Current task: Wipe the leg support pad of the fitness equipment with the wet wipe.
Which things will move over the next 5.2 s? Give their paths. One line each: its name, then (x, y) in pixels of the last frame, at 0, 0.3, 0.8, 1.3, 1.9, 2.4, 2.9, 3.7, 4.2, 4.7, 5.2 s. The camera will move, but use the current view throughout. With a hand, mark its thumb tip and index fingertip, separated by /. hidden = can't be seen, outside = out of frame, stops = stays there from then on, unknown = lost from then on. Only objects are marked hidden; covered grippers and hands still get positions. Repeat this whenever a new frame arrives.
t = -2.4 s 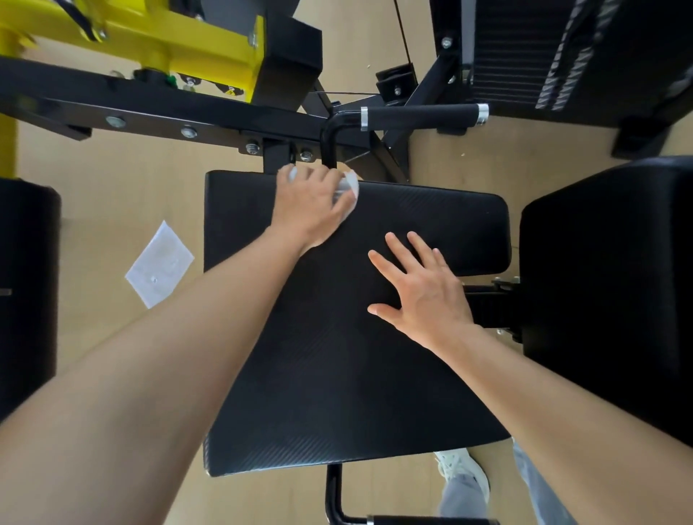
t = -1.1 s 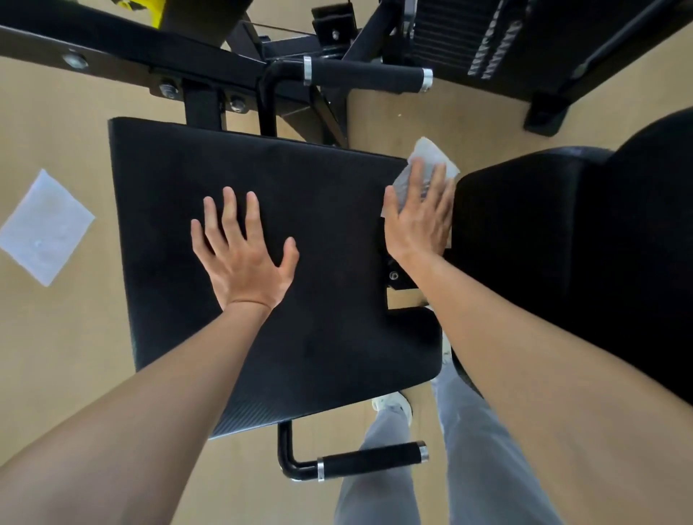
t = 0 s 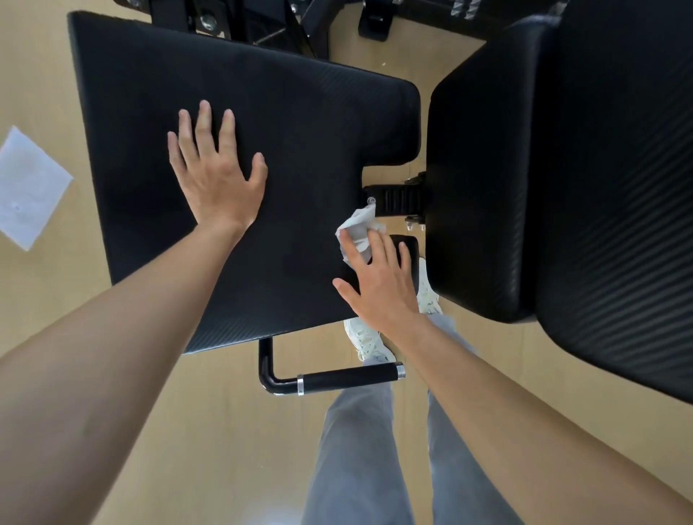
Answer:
white wet wipe: (360, 227) (385, 245) (401, 245) (416, 281) (357, 326) (354, 326) (342, 327) (292, 337) (216, 355) (215, 353) (105, 351)
left hand: (254, 153)/(220, 113) (287, 232)/(271, 194) (295, 270)/(279, 230) (296, 278)/(282, 236) (292, 323)/(296, 298) (334, 318)/(347, 333) (292, 313)/(323, 318) (222, 337)/(273, 333) (150, 366)/(195, 354) (134, 369)/(186, 355) (142, 353)/(139, 362)
right hand: (337, 277)/(348, 228) (349, 301)/(371, 258) (356, 297)/(386, 260) (370, 308)/(409, 277) (382, 314)/(378, 315) (378, 310)/(369, 315) (371, 302)/(360, 309) (325, 309)/(309, 320) (246, 324)/(229, 341) (245, 323)/(231, 338) (283, 321)/(279, 310)

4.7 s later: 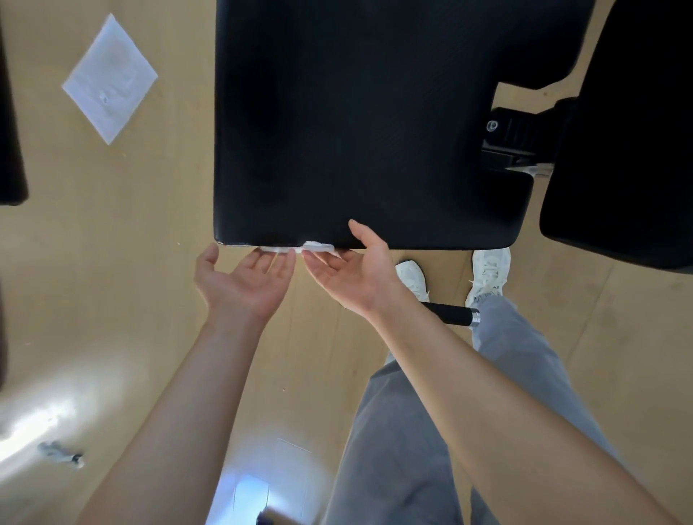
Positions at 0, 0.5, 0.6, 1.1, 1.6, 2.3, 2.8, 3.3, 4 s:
white wet wipe: (301, 248) (210, 212) (206, 217) (343, 229) (400, 300) (396, 308) (453, 317) (446, 315) (415, 312)
left hand: (228, 242)/(268, 248) (241, 225)/(238, 232) (254, 215)/(247, 194) (368, 249)/(372, 232) (385, 307)/(389, 302) (391, 316)/(394, 318) (454, 323)/(451, 317) (449, 323)/(446, 316) (415, 315)/(416, 316)
right hand: (339, 223)/(317, 237) (376, 230)/(373, 219) (387, 229)/(390, 197) (388, 256)/(387, 207) (429, 297)/(416, 294) (401, 292)/(404, 301) (461, 310)/(451, 302) (451, 307)/(442, 299) (416, 303)/(410, 295)

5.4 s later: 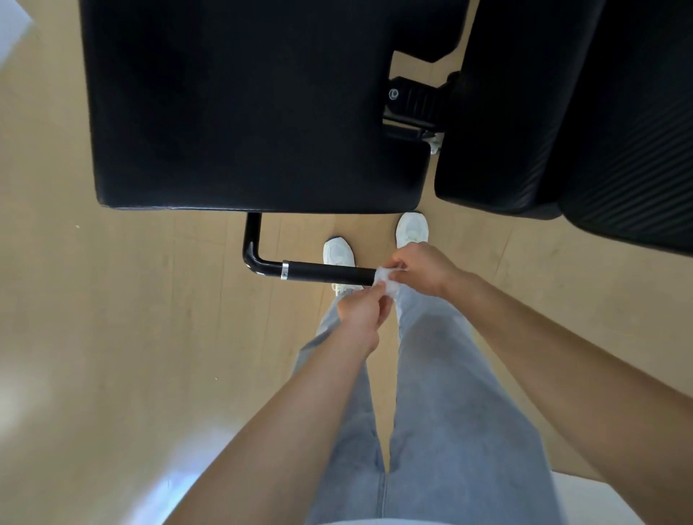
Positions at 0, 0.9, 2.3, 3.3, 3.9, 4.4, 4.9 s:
white wet wipe: (387, 279) (383, 39) outside outside outside outside outside
left hand: (385, 283)/(386, 291) (374, 34)/(358, 8) outside outside outside outside outside
right hand: (390, 273)/(389, 272) (407, 38)/(408, 10) outside outside outside outside outside

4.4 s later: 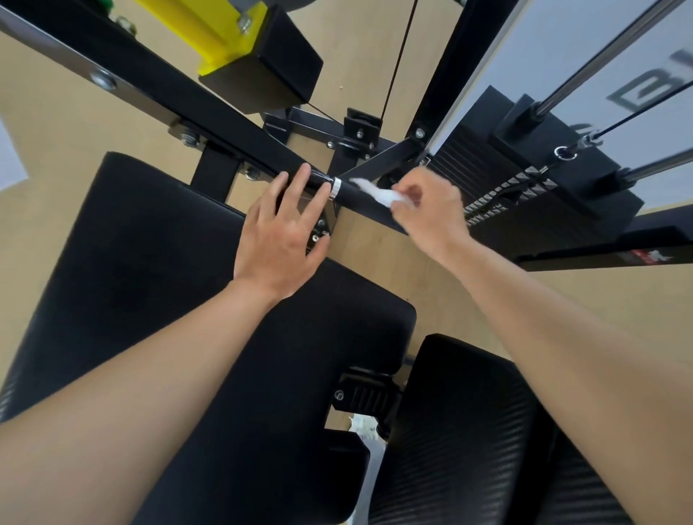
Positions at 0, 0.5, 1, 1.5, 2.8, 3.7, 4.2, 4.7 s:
white wet wipe: (382, 194) (351, 181) (358, 185) (384, 204) (408, 237) (411, 324) (272, 264) (253, 393)
left hand: (324, 234)/(320, 184) (334, 246)/(319, 183) (331, 248)/(320, 182) (330, 249)/(321, 183) (327, 243)/(321, 182) (245, 400)/(222, 358) (246, 397)/(223, 356) (212, 433)/(194, 387)
right hand: (394, 203)/(397, 189) (360, 234)/(359, 178) (372, 233)/(365, 185) (386, 213)/(376, 193) (414, 267)/(414, 241) (362, 340)/(408, 328) (275, 314)/(280, 267) (267, 442)/(252, 398)

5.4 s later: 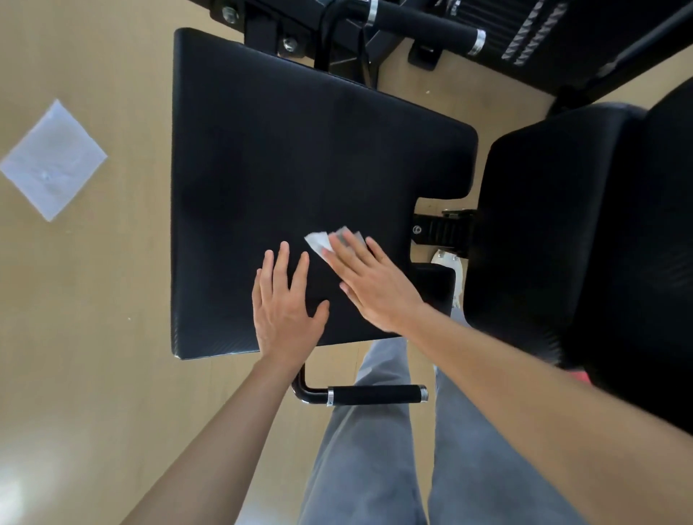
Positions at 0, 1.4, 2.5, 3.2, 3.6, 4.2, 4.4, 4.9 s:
white wet wipe: (330, 241) (386, 173) (319, 205) (305, 166) (325, 109) (258, 132) (313, 187) (237, 210)
left hand: (321, 300)/(298, 253) (329, 299)/(305, 251) (325, 305)/(305, 258) (330, 216)/(318, 179) (350, 172)/(341, 120) (304, 186)/(275, 146) (334, 242)/(323, 201) (280, 258)/(252, 221)
right hand: (345, 281)/(332, 244) (375, 217)/(388, 174) (343, 244)/(324, 179) (369, 246)/(374, 192) (370, 243)/(371, 190) stops

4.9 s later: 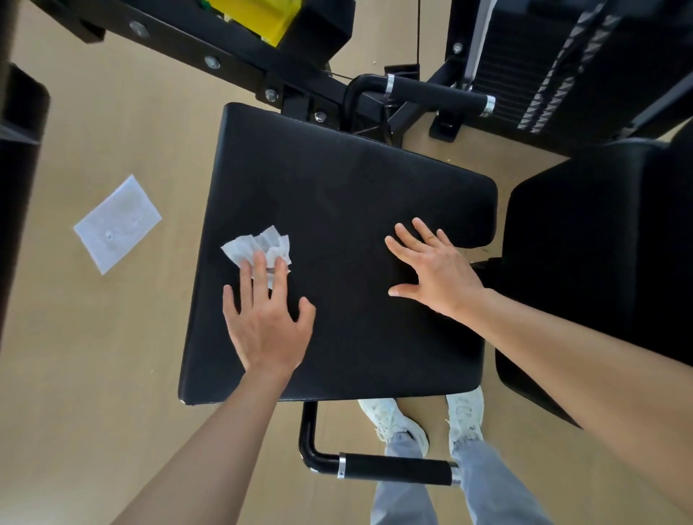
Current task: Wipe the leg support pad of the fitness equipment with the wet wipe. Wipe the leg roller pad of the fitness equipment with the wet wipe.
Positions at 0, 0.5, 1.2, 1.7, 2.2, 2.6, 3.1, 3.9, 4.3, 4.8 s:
white wet wipe: (259, 250) (315, 265) (283, 301) (321, 320) (242, 328) (273, 315) (268, 315) (327, 405) outside outside
left hand: (297, 298)/(273, 261) (332, 323)/(320, 278) (304, 358)/(292, 314) (336, 377)/(329, 331) (288, 378)/(260, 336) (306, 366)/(287, 319) (306, 368)/(279, 322) (323, 443)/(330, 400) outside outside
right hand: (390, 287)/(388, 232) (389, 289)/(388, 232) (389, 287)/(389, 231) (392, 335)/(399, 291) (403, 366)/(410, 324) (404, 367)/(412, 324) (404, 367)/(413, 325) (411, 384)/(416, 340) outside/(385, 479) outside

